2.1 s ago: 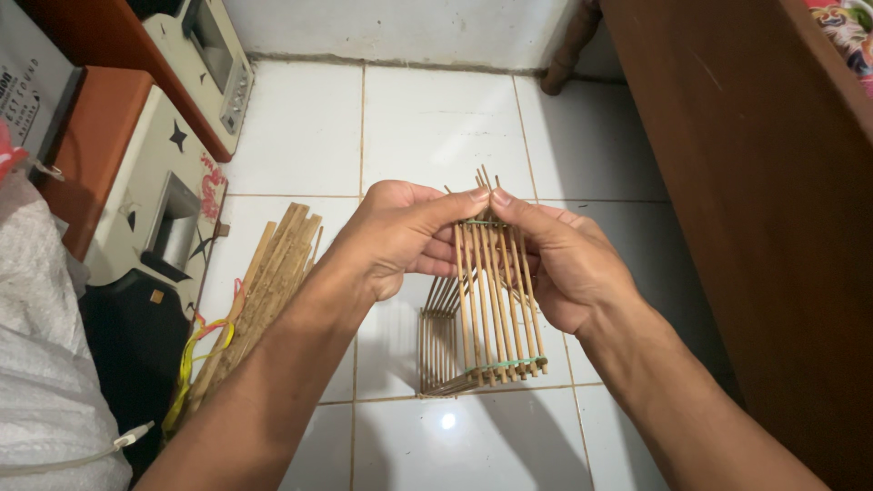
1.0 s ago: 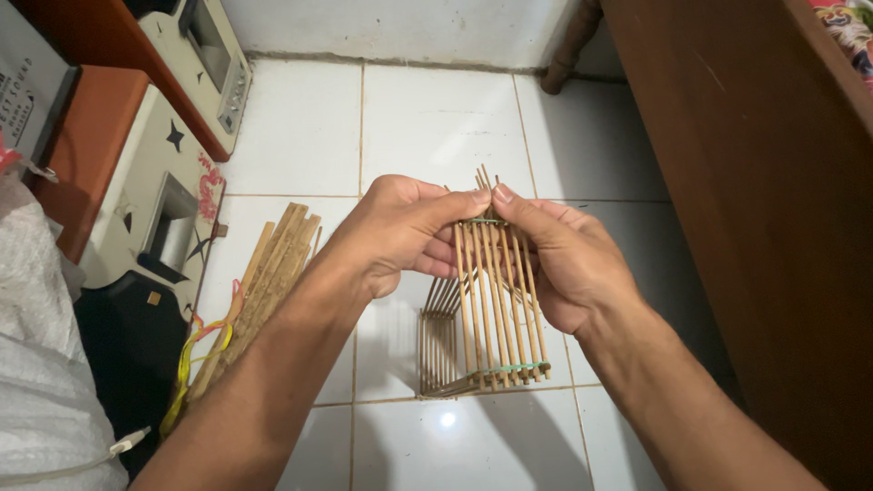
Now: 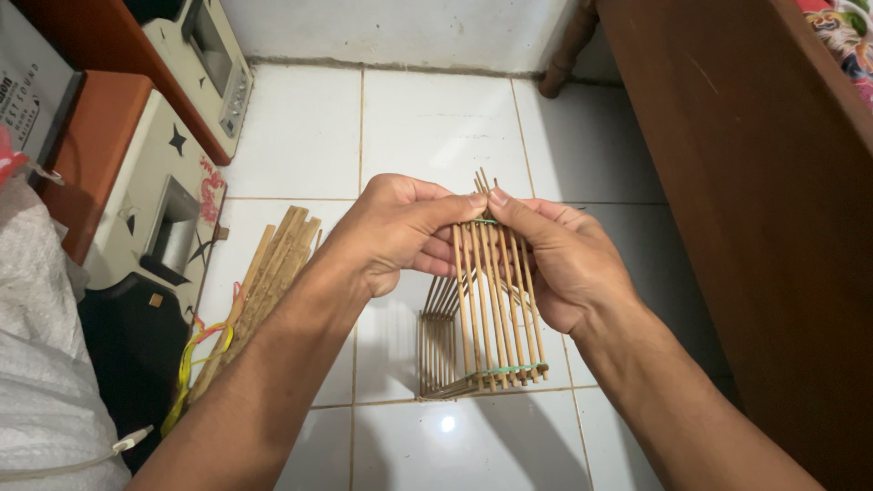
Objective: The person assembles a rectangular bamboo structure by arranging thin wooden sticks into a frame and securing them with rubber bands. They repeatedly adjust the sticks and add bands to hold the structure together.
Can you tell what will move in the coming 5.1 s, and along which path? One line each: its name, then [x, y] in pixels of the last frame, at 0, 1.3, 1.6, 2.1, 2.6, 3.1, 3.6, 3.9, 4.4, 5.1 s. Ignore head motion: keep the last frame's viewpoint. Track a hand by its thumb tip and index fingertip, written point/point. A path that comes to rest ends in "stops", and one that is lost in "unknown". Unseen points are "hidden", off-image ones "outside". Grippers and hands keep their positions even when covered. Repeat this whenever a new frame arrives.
rectangular bamboo stick frame: [488, 303] [484, 304] [485, 306] [485, 309] [484, 308] [483, 308] [477, 314] stops
left hand: [480, 196]/[475, 221] [465, 195]/[471, 217] [468, 199]/[475, 221] [468, 202]/[476, 226] [479, 208]/[474, 230] [474, 203]/[479, 224] [473, 248]/[447, 200] [472, 249]/[452, 208] [466, 237]/[468, 225] [446, 249]/[457, 196]
right hand: [501, 194]/[490, 211] [514, 194]/[485, 212] [516, 197]/[487, 212] [510, 203]/[486, 213] [499, 208]/[483, 221] [527, 214]/[497, 196] [497, 246]/[493, 206] [502, 242]/[493, 214] stops

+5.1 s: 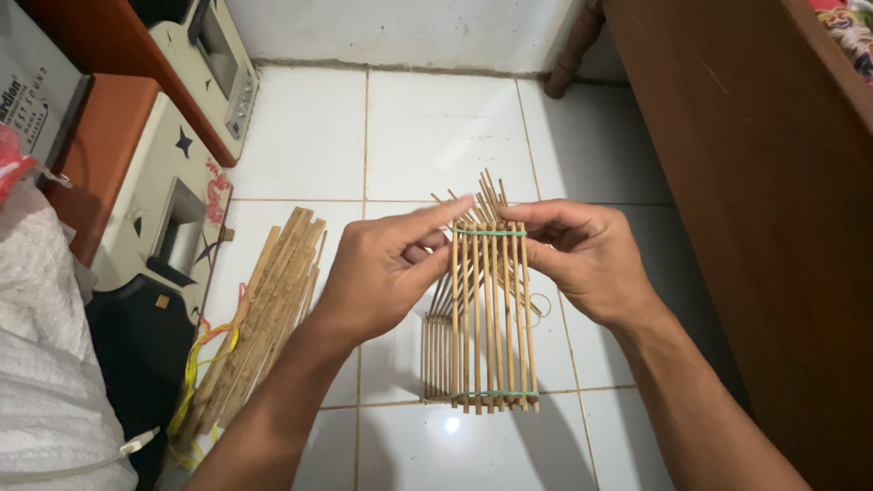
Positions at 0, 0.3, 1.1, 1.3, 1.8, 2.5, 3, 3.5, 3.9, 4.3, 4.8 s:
left hand: [452, 252]/[463, 200] [454, 244]/[469, 196] [459, 252]/[467, 218] [462, 253]/[473, 228] [417, 270]/[434, 243] [454, 220]/[446, 242] [450, 215]/[460, 232] [448, 214]/[459, 231] [462, 217]/[463, 239] [462, 221]/[463, 239] [458, 213]/[470, 237]
right hand: [511, 244]/[503, 215] [513, 240]/[503, 219] [507, 240]/[495, 221] [497, 248]/[483, 226] [494, 246]/[482, 225] [503, 217]/[488, 238] [497, 212]/[480, 230] [497, 211]/[482, 229] [496, 211]/[483, 229] [489, 221]/[484, 233] [484, 221]/[487, 231]

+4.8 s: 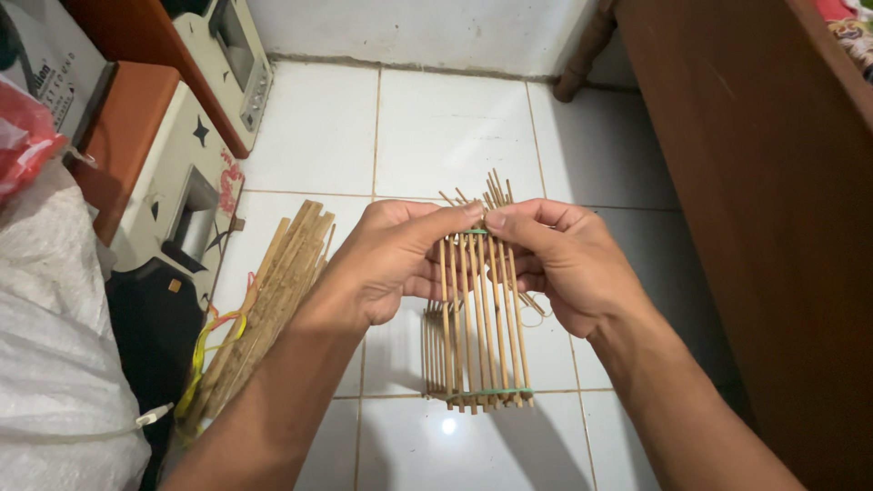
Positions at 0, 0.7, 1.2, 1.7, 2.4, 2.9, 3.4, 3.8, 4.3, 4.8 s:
rectangular bamboo stick frame: [479, 315] [480, 308] [475, 277] [465, 259] [458, 263] [462, 265] [459, 262] stops
left hand: [470, 208]/[480, 233] [448, 192]/[480, 216] [468, 227]/[455, 181] [435, 233]/[422, 165] [480, 353]/[490, 304] [481, 353]/[493, 306] [487, 351]/[493, 307] [487, 348]/[491, 307] [488, 339]/[494, 301] [485, 339]/[492, 298]
right hand: [495, 218]/[497, 227] [503, 210]/[495, 222] [537, 292]/[526, 232] [515, 338]/[505, 304] [511, 347]/[502, 317] [511, 350]/[505, 317] [507, 340]/[511, 316] [507, 338]/[510, 312] [501, 327]/[510, 303] [501, 320]/[512, 302]

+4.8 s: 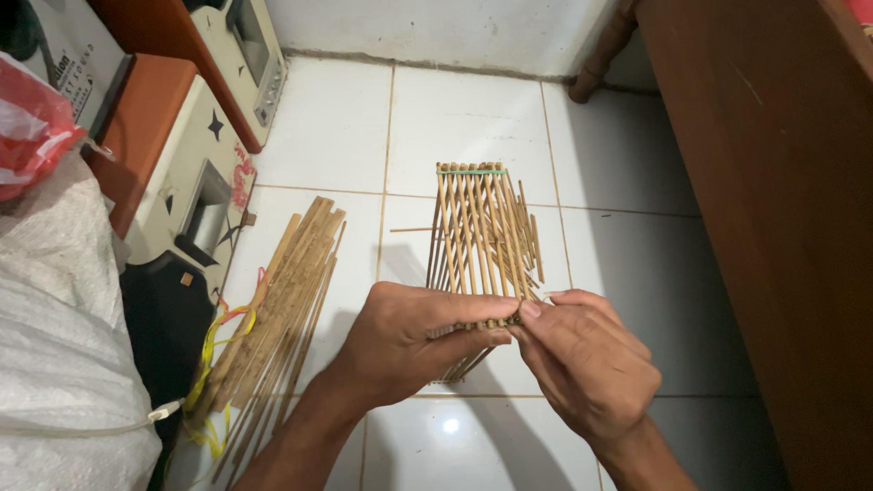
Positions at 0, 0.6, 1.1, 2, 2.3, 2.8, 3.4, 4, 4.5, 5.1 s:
left hand: [499, 342]/[508, 301] [501, 348]/[514, 296] [493, 350]/[511, 296] [488, 335]/[504, 298] [487, 338]/[502, 297] [488, 340]/[502, 301] [494, 354]/[489, 261] [503, 338]/[481, 249] [503, 342]/[497, 271] [512, 348]/[509, 294]
right hand: [515, 323]/[529, 305] [515, 326]/[527, 307] [517, 340]/[522, 303] [515, 339]/[518, 311] [524, 336]/[522, 306] [524, 338]/[522, 313] [521, 341]/[522, 306] [521, 341]/[532, 313] [531, 352]/[535, 321] [503, 351]/[517, 331]

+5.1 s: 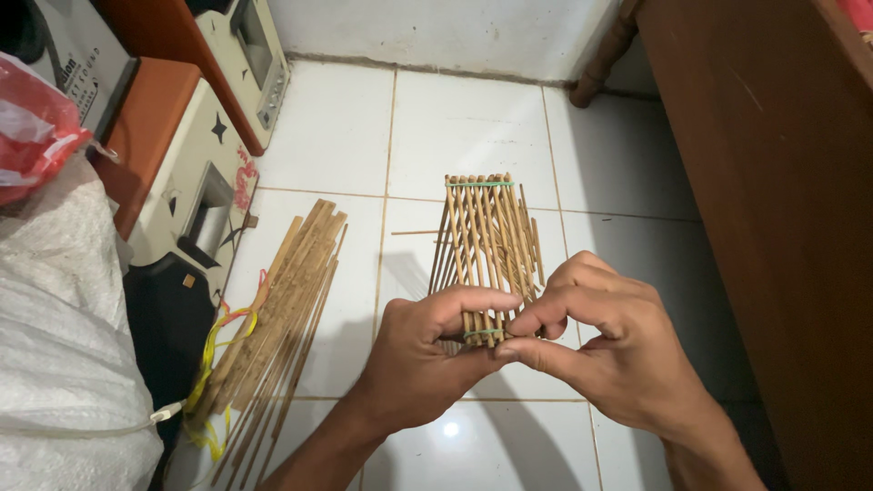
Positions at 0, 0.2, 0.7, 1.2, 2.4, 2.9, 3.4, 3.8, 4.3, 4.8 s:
left hand: [514, 351]/[511, 298] [513, 351]/[510, 297] [509, 350]/[506, 299] [511, 352]/[506, 275] [454, 218]/[454, 163] [475, 197]/[483, 177] [473, 200]/[482, 153] [477, 198]/[492, 170] [472, 199]/[489, 172] [468, 199]/[478, 146]
right hand: [505, 355]/[519, 335] [502, 363]/[516, 330] [498, 354]/[521, 324] [474, 358]/[483, 328] [485, 373]/[484, 330] [490, 375]/[491, 337] [493, 376]/[493, 338] [497, 377]/[494, 340] [495, 376]/[492, 341] [504, 377]/[527, 288]

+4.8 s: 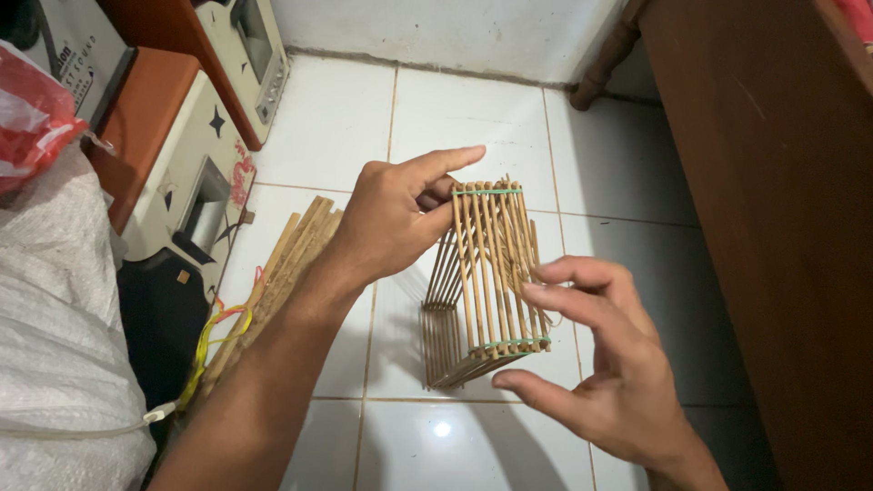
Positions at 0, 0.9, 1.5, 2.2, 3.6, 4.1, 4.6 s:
rectangular bamboo stick frame: [487, 280] [484, 273] [449, 325] [434, 368] [453, 300] [473, 265] [472, 270]
left hand: [468, 202]/[479, 148] [453, 261]/[450, 249] [407, 305]/[396, 315] [415, 355]/[388, 351] [371, 282]/[403, 243] [405, 305]/[408, 234] [419, 293]/[416, 224]
right hand: [502, 385]/[527, 295] [494, 365]/[485, 345] [511, 277]/[502, 279] [480, 326]/[485, 320] [492, 333]/[500, 257] [504, 300]/[500, 269] [516, 315]/[516, 267]

